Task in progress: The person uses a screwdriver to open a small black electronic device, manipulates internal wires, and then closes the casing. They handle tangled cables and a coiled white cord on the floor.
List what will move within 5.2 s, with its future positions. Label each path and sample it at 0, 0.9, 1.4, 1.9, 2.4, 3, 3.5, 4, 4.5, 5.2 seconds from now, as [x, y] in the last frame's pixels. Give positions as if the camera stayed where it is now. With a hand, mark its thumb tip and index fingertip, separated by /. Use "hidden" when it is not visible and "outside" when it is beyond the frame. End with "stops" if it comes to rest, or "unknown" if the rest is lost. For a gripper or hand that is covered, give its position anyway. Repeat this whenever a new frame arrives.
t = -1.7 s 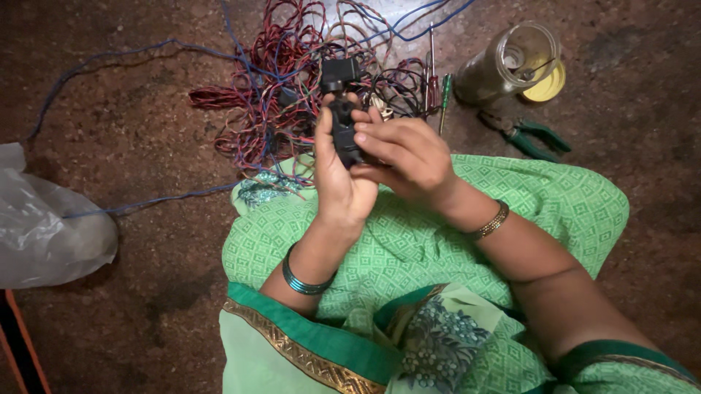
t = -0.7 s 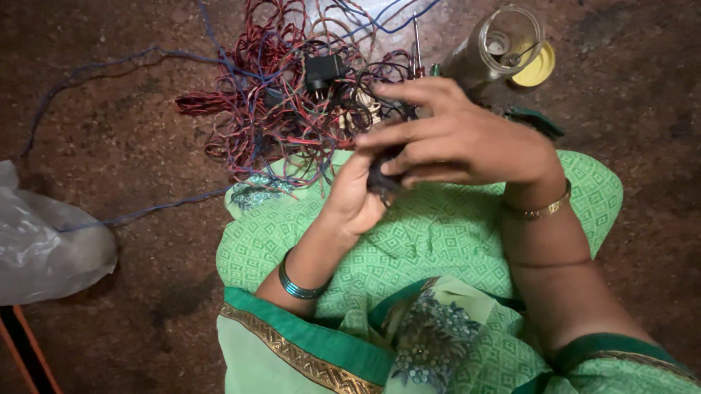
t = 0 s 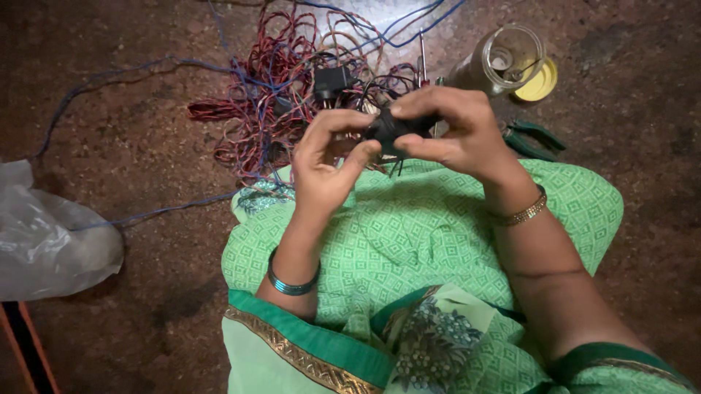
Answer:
black power adapter with ribbed casing: [394, 128] [388, 129] [381, 132] [387, 136] [386, 137] [384, 139] [378, 136] [381, 135] [380, 136] [369, 128]
left hand: [378, 141]/[367, 115] [386, 151]/[370, 116] [381, 148]/[368, 121] [382, 154]/[368, 125] [385, 154]/[372, 123] [367, 142]/[365, 127] [368, 142]/[364, 127] [382, 150]/[372, 117] [383, 149]/[372, 121] [336, 123]/[335, 100]
right hand: [400, 147]/[404, 113] [401, 145]/[399, 115] [399, 143]/[391, 118] [400, 151]/[397, 125] [403, 150]/[402, 124] [392, 154]/[389, 125] [389, 155]/[385, 128] [400, 149]/[397, 121] [397, 151]/[393, 120] [389, 183]/[389, 111]

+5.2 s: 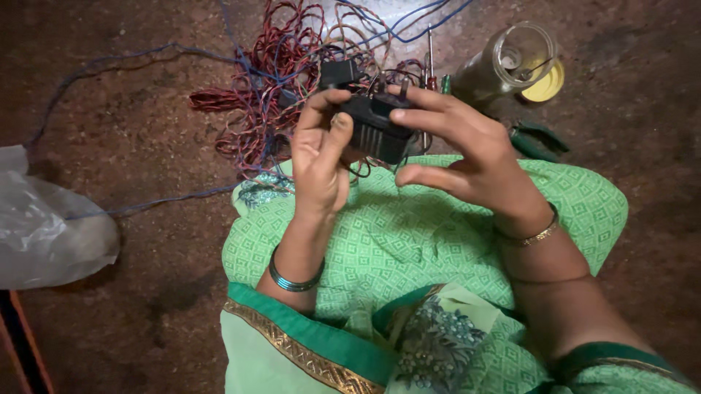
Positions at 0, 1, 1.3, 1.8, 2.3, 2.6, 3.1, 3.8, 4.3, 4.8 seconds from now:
black power adapter with ribbed casing: [378, 126] [386, 135] [389, 134] [392, 131] [391, 117] [385, 109] [383, 93] [377, 90] [360, 90] [227, 51]
left hand: [344, 119]/[342, 96] [377, 176]/[353, 117] [385, 172]/[358, 115] [391, 170]/[366, 114] [391, 143]/[370, 98] [387, 137]/[372, 102] [381, 131]/[376, 106] [365, 99]/[367, 68] [367, 91]/[362, 72] [237, 57]/[211, 41]
right hand: [398, 182]/[402, 109] [411, 164]/[424, 115] [418, 153]/[423, 102] [423, 152]/[427, 96] [415, 130]/[410, 88] [395, 132]/[394, 95] [396, 119]/[390, 101] [398, 92]/[405, 64] [397, 89]/[402, 60] [408, 377]/[386, 340]

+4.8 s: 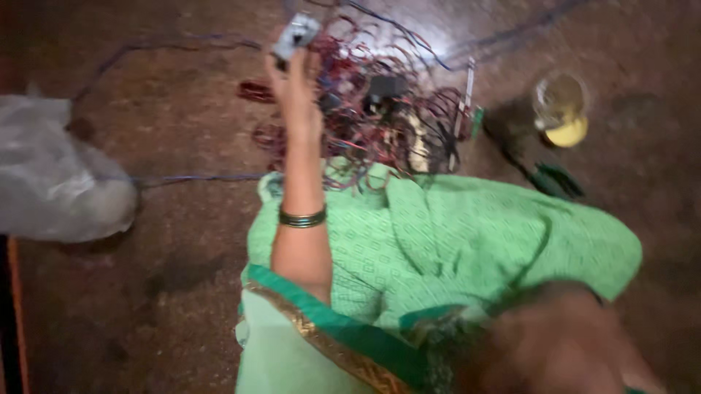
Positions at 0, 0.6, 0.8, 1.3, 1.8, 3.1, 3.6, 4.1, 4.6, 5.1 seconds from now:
black power adapter with ribbed casing: [295, 38] [338, 41] [333, 39] [364, 131] hidden [333, 121] stops
coiled white cord: [417, 140] [417, 140] [417, 140] [418, 121] [421, 105] [445, 106] [435, 107] [498, 102] [192, 52] [294, 155]
tangled black cable: [438, 137] [438, 137] [438, 137] [438, 137] [432, 84] hidden [437, 154] [437, 154] [449, 128] [470, 140]
left hand: [297, 48]/[275, 31] [329, 41]/[326, 33] [312, 34]/[311, 27] [372, 121]/[363, 113] [399, 114]/[386, 72] [420, 122]/[417, 97] [288, 41]/[299, 44] [446, 132]/[443, 98] [245, 88]/[232, 36] [303, 210]/[319, 152]
right hand: [447, 355]/[425, 319] [441, 336]/[432, 325] [444, 146]/[439, 154] [419, 150]/[429, 110] [427, 133]/[433, 98] [441, 104]/[455, 69] [435, 130]/[433, 94] [505, 73]/[518, 57] [626, 55]/[643, 51] [518, 100]/[542, 69]

